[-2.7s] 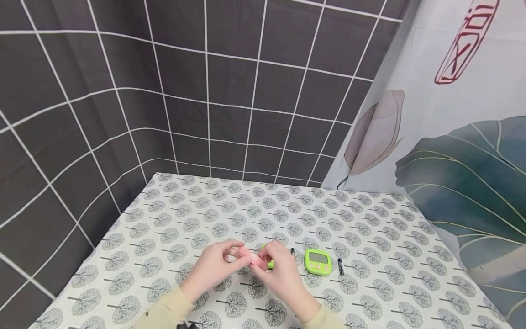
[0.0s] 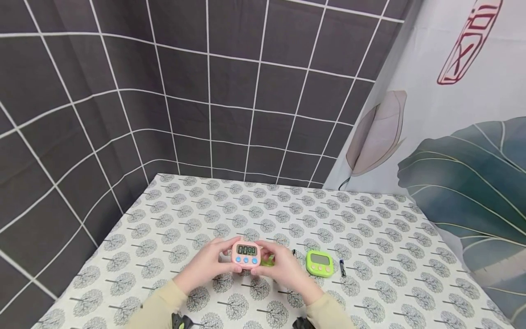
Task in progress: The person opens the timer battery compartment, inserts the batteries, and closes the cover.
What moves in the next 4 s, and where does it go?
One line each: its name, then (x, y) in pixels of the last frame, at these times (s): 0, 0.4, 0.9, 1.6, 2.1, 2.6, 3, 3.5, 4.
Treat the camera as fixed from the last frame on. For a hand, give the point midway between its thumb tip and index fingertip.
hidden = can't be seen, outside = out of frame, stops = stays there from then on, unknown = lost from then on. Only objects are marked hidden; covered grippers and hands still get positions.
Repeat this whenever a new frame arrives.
pink digital timer: (246, 254) (242, 249) (239, 249) (237, 248) (237, 250) (232, 250) stops
left hand: (244, 253) (237, 249) (236, 250) (235, 255) (238, 248) (253, 253) (266, 257) (273, 259) (274, 261)
right hand: (255, 258) (251, 252) (248, 253) (246, 252) (265, 250) (283, 255) (286, 260) stops

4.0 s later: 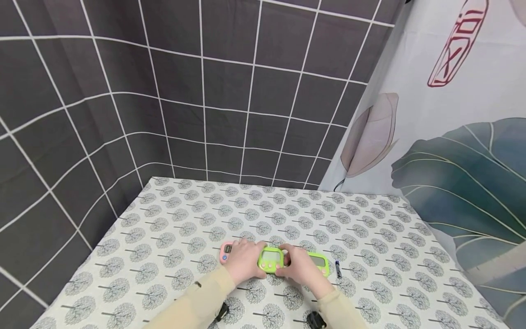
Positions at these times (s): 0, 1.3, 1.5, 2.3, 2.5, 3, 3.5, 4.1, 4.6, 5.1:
left hand: (270, 263) (274, 255) (272, 254) (269, 252) (268, 253) (271, 253) (269, 254) (269, 247) (268, 246) (269, 253)
right hand: (280, 262) (281, 250) (283, 249) (278, 255) (278, 257) (275, 260) (267, 265) (266, 266) (276, 252) (277, 257)

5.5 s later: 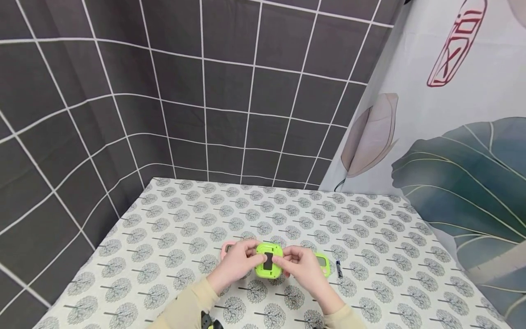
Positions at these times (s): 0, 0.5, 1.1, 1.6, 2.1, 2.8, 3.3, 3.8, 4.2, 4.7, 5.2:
green battery cover: (279, 260) (279, 261) (280, 260) (282, 262) (284, 272) (286, 288) stops
right hand: (277, 260) (277, 261) (282, 253) (283, 256) (284, 263) (287, 282) (288, 283) (294, 263) (294, 263) (287, 260) (284, 258)

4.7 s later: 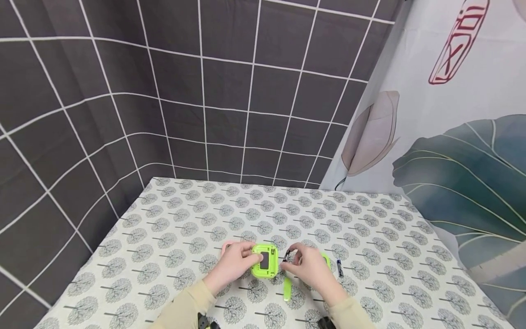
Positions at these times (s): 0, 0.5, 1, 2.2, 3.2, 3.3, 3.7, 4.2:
black AAA battery: (286, 258) (282, 257) (276, 262) (275, 265) stops
right hand: (288, 260) (285, 258) (279, 264) (275, 261) (276, 264) (276, 264) (278, 265) (287, 290)

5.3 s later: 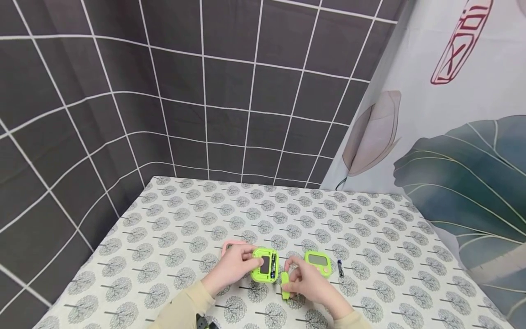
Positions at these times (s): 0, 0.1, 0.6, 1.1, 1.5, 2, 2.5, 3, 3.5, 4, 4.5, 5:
green digital timer: (265, 265) (264, 265) (263, 265) (267, 268) (268, 269) (268, 270) (271, 275) (271, 272) (272, 271) (272, 270) (276, 265) (281, 260)
green battery cover: (285, 285) (283, 282) (282, 271) (278, 270) (279, 271) (279, 272) (281, 276) (282, 274) (282, 273) (282, 272) hidden hidden
left hand: (267, 258) (267, 258) (266, 258) (269, 261) (270, 263) (271, 263) (275, 271) (276, 267) (276, 265) (276, 263) (278, 262) (281, 258)
right hand: (286, 283) (285, 279) (286, 267) (281, 265) (281, 267) (282, 270) (284, 278) (285, 276) (283, 273) (282, 271) (287, 267) (288, 269)

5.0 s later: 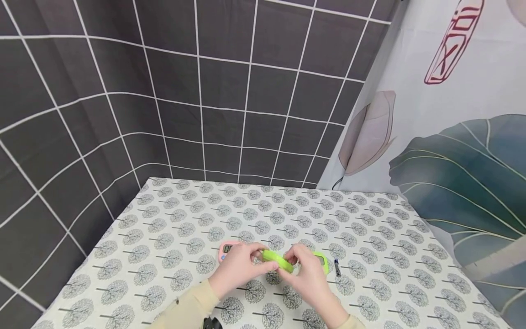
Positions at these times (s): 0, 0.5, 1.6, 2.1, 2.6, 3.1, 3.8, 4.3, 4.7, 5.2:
green digital timer: (278, 260) (276, 265) (280, 261) (278, 263) (277, 260) (276, 260) (272, 258) stops
left hand: (278, 258) (279, 262) (279, 259) (276, 264) (274, 263) (275, 257) (304, 264) (309, 269) (313, 265) (315, 266)
right hand: (285, 269) (282, 273) (288, 263) (287, 266) (286, 264) (292, 258) (320, 263) (325, 265) stops

